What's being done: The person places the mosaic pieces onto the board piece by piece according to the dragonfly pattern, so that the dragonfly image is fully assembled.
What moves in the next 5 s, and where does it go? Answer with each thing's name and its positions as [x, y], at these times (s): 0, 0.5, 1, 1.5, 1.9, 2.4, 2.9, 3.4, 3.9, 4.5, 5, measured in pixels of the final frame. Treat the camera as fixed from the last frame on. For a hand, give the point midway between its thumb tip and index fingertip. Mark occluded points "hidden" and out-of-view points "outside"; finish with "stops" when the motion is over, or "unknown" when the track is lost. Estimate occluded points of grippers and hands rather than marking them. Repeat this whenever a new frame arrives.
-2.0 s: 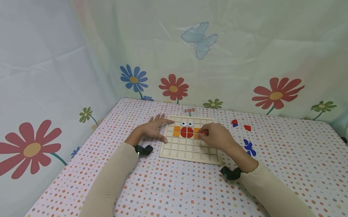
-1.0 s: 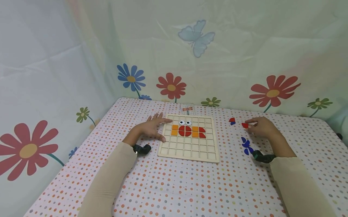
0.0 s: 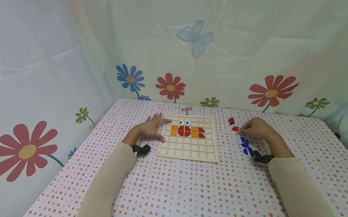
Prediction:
red quarter-circle tile: [235, 128] [235, 129] [234, 128] [232, 126] [209, 127] [177, 127] [169, 127] stops
right hand: [248, 132] [246, 129] [245, 130] [242, 129] [220, 129] [187, 129] [179, 128] [177, 129] [178, 129] [178, 128] [203, 118]

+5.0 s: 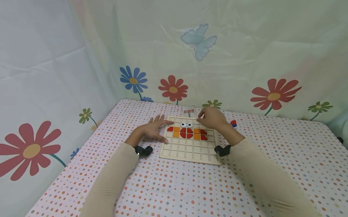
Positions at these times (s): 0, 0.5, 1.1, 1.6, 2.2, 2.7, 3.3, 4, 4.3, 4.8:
red quarter-circle tile: [234, 122] [234, 122] [233, 122] [233, 122] [232, 123] [232, 123] [230, 123] [216, 120] [203, 123] [178, 133]
right hand: [206, 120] [238, 118] [244, 122] [243, 123] [243, 123] [242, 123] [241, 125] [226, 123] [212, 126] [188, 134]

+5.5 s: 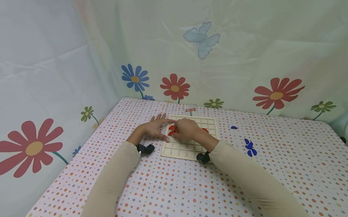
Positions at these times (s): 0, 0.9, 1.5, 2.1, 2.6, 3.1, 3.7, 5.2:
blue half-circle tile: [234, 127] [234, 127] [234, 127] [234, 127] [233, 128] [232, 129] [230, 130] [193, 137]
right hand: [182, 135] [181, 135] [180, 136] [209, 129] [239, 126] [245, 131] [237, 132] [200, 140]

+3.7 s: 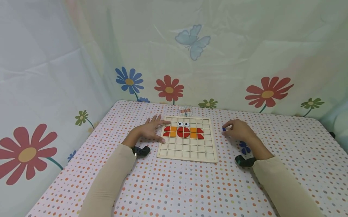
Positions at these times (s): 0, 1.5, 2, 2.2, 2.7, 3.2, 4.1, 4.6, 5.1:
blue half-circle tile: [224, 129] [188, 137] [186, 139] stops
right hand: [231, 130] [195, 140] [192, 143] [192, 142] [192, 143] [192, 142] [200, 138] [239, 136] [251, 138]

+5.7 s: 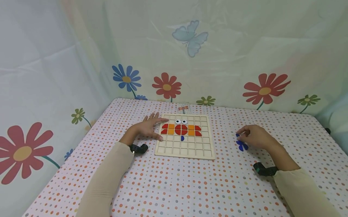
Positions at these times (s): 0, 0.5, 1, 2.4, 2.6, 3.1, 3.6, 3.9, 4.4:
blue half-circle tile: [238, 135] [236, 134] [235, 134] [228, 134] [228, 134] [224, 133] [200, 139] [186, 142] [184, 142]
right hand: [246, 136] [245, 135] [245, 136] [236, 135] [236, 136] [231, 135] [205, 142] [193, 146] [190, 146]

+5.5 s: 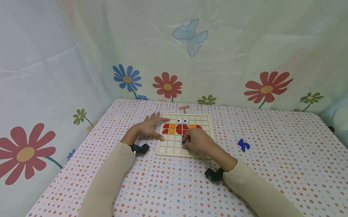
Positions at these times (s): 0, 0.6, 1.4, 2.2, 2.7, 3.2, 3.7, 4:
right hand: [191, 145] [222, 143] [252, 141] [249, 142] stops

